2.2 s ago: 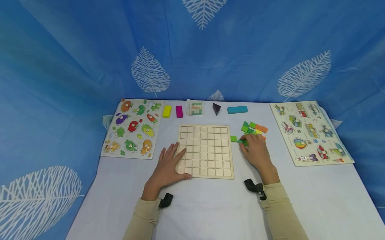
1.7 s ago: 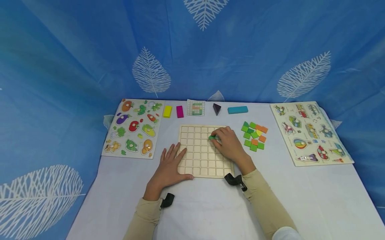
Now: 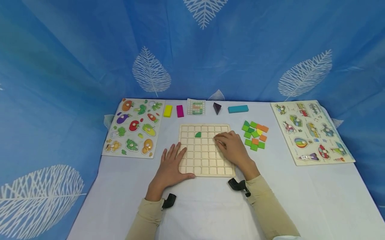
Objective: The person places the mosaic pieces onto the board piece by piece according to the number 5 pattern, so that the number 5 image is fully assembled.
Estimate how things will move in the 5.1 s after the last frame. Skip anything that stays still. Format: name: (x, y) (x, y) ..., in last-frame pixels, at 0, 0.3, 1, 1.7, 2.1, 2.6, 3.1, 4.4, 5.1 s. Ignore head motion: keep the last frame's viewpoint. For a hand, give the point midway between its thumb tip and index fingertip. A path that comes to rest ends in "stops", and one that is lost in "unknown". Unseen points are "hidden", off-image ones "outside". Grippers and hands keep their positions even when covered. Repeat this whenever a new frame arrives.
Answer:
orange square tile: (263, 138) (263, 138) (263, 138) (263, 139) (264, 137) (217, 139) (198, 140) stops
right hand: (217, 140) (250, 143) (268, 141) (267, 139) (268, 139) (220, 141) (199, 144) (231, 141) (269, 129)

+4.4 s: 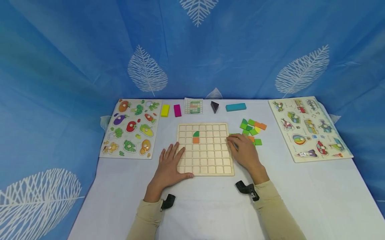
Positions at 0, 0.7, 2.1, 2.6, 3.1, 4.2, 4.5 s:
orange square tile: (263, 126) (263, 127) (222, 138) (197, 146) stops
right hand: (229, 140) (267, 126) (222, 140) (198, 148) (195, 149) (198, 151) (217, 146)

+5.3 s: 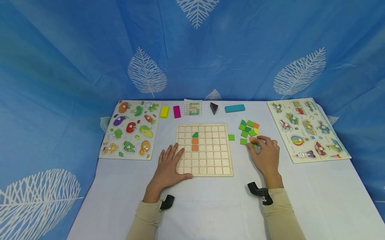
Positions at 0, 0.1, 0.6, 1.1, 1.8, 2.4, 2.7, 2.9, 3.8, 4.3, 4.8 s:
orange square tile: (252, 139) (252, 139) (252, 139) (252, 138) (204, 147) stops
right hand: (252, 144) (253, 144) (255, 140) (256, 139) (206, 148) (203, 151) (206, 151) (216, 147) (260, 126) (259, 125) (262, 127)

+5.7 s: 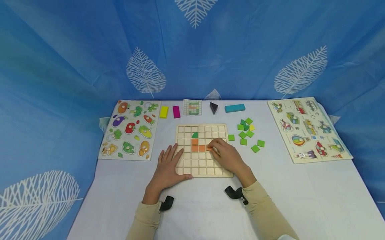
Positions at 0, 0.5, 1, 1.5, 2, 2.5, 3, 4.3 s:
light green square tile: (255, 149) (255, 149) (255, 149) (255, 149) (255, 149) (256, 149) (236, 144) (201, 135)
right hand: (210, 150) (209, 151) (217, 151) (258, 152) (259, 153) (261, 152) (239, 146) (204, 138)

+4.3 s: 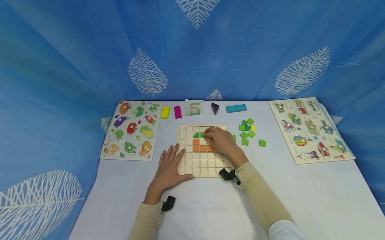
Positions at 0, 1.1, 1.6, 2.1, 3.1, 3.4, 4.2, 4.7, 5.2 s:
light green square tile: (262, 143) (263, 143) (250, 137) (218, 136) (210, 135) stops
light green square tile: (251, 134) (251, 134) (251, 134) (251, 134) (251, 134) (251, 134) (252, 134) (253, 134) (224, 135)
right hand: (205, 138) (266, 143) (250, 140) (219, 137) (211, 137) (216, 137) (255, 135) (256, 136) (226, 136)

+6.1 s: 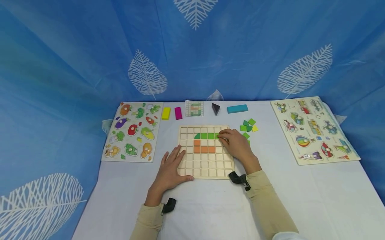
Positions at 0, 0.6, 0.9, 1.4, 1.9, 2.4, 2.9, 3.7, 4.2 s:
yellow quarter-circle tile: (255, 129) (254, 129) (260, 135) (259, 137) (259, 139) (257, 138) (229, 145) (218, 150) (219, 150)
right hand: (220, 138) (256, 133) (263, 136) (261, 137) (261, 139) (259, 138) (230, 145) (218, 150) (239, 148)

